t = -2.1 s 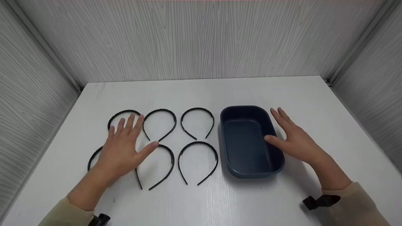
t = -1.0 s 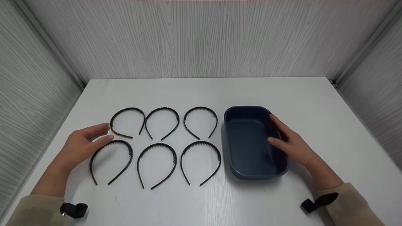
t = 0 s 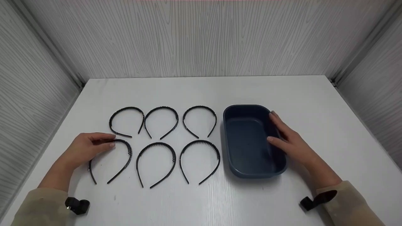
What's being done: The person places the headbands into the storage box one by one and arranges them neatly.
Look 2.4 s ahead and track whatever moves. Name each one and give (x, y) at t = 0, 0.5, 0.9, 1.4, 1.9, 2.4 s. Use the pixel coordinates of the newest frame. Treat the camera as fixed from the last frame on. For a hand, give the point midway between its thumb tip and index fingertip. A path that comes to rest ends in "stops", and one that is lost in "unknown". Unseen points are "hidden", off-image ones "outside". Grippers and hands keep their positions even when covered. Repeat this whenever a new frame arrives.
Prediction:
black toothed headband: (110, 159) (110, 159) (110, 160) (111, 161) (110, 158) (125, 145)
left hand: (113, 138) (116, 138) (120, 138) (118, 139) (117, 136) (131, 123)

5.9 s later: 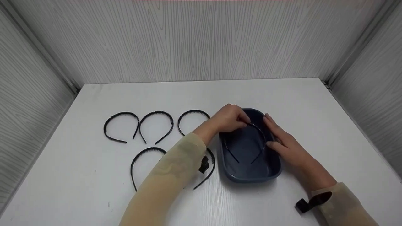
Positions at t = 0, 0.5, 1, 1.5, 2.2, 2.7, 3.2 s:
left hand: (246, 120) (244, 122) (244, 125) (242, 127) (240, 127) (244, 123) (231, 110)

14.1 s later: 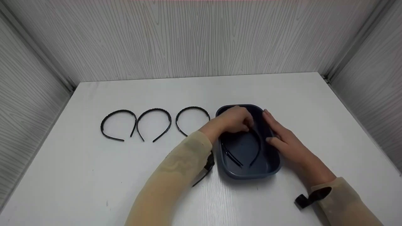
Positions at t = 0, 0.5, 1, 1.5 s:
left hand: (248, 125) (249, 124) (247, 120) (229, 109)

